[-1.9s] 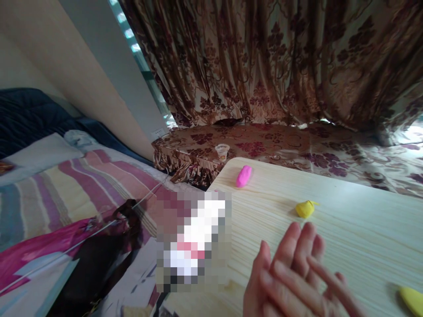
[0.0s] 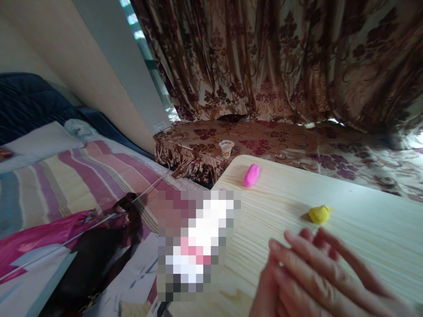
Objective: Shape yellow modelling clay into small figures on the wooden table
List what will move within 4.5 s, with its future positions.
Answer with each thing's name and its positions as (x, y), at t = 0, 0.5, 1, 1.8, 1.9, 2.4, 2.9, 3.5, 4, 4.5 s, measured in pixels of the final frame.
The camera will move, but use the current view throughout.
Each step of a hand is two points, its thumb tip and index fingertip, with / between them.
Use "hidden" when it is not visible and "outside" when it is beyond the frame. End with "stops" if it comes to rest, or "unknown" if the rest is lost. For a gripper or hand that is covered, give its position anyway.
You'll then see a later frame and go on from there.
left hand: (269, 250)/(301, 226) outside unknown

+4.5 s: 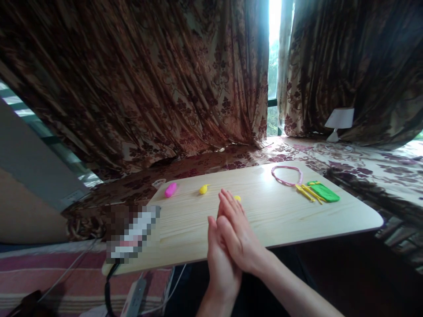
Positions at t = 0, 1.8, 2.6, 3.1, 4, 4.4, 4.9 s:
yellow clay roll: hidden hidden hidden (243, 217) (231, 182) (232, 183) (234, 190)
left hand: (218, 219)/(228, 201) (210, 209)/(229, 193) (215, 210)/(233, 194) (242, 216)/(248, 202) (233, 188)/(237, 185) (232, 187)/(238, 186) (232, 193)/(234, 191)
right hand: (221, 226)/(221, 198) (212, 247)/(213, 205) (222, 229)/(222, 197) (240, 190)/(239, 178) (234, 180)/(232, 184) (235, 178)/(232, 180) (238, 187)/(233, 183)

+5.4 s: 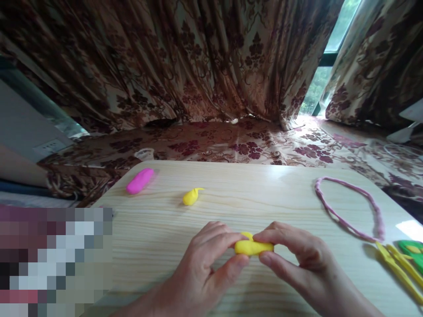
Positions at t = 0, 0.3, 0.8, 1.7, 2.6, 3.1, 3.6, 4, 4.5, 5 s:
yellow clay roll: (254, 248) (254, 241) (227, 204) (187, 188) (212, 225) (226, 255) stops
yellow clay disc: (247, 235) (247, 235) (247, 235) hidden (272, 237) (268, 243) (264, 249) (259, 256) (257, 254) (263, 246)
left hand: (244, 259)/(252, 246) (246, 253)/(252, 235) (217, 214)/(223, 213) (180, 197)/(188, 185) (210, 226)/(215, 224) (200, 214)/(209, 208) (253, 274)/(263, 275) (209, 217)/(218, 208) (211, 218)/(220, 207) (247, 240)/(259, 235)
right hand: (265, 259)/(256, 242) (265, 253)/(254, 237) (270, 217)/(265, 187) unknown

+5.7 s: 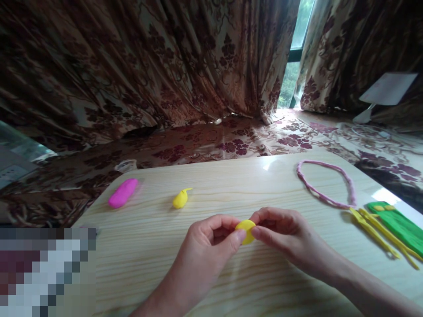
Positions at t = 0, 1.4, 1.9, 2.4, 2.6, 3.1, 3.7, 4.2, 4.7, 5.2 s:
left hand: (247, 234)/(250, 228) (247, 233)/(247, 231) (246, 231)/(252, 230) (246, 233)/(250, 233) (245, 237)/(249, 243) (245, 233)/(248, 232) (248, 236)/(254, 227) (247, 235)/(255, 229) (249, 236)/(257, 231) (246, 233)/(252, 226)
right hand: (253, 231)/(249, 232) (252, 233)/(249, 235) (252, 240)/(252, 244) (254, 232)/(254, 241) (255, 229)/(255, 242) (255, 233)/(250, 234) (255, 232)/(251, 239) (256, 233)/(253, 238) (256, 232)/(249, 233) (256, 231)/(253, 237)

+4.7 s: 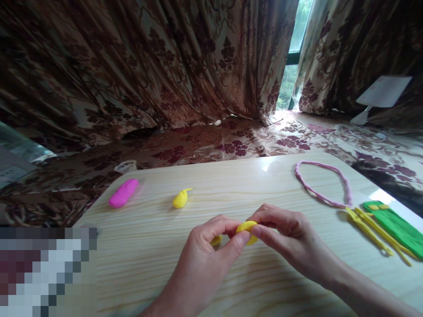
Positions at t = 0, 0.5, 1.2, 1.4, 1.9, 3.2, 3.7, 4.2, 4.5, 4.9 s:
left hand: (248, 234)/(255, 229) (244, 231)/(251, 225) (245, 231)/(252, 226) (245, 232)/(250, 228) (246, 232)/(252, 228) (247, 231)/(253, 226) (245, 230)/(248, 221) (225, 216)/(230, 217) (232, 230)/(244, 225) (243, 240)/(252, 236)
right hand: (254, 230)/(248, 231) (254, 229)/(251, 235) (256, 228)/(250, 234) (256, 227)/(249, 232) (254, 230)/(250, 233) (255, 229)/(249, 229) (255, 234)/(250, 233) (257, 226)/(251, 220) (265, 225)/(249, 220) (274, 247)/(249, 229)

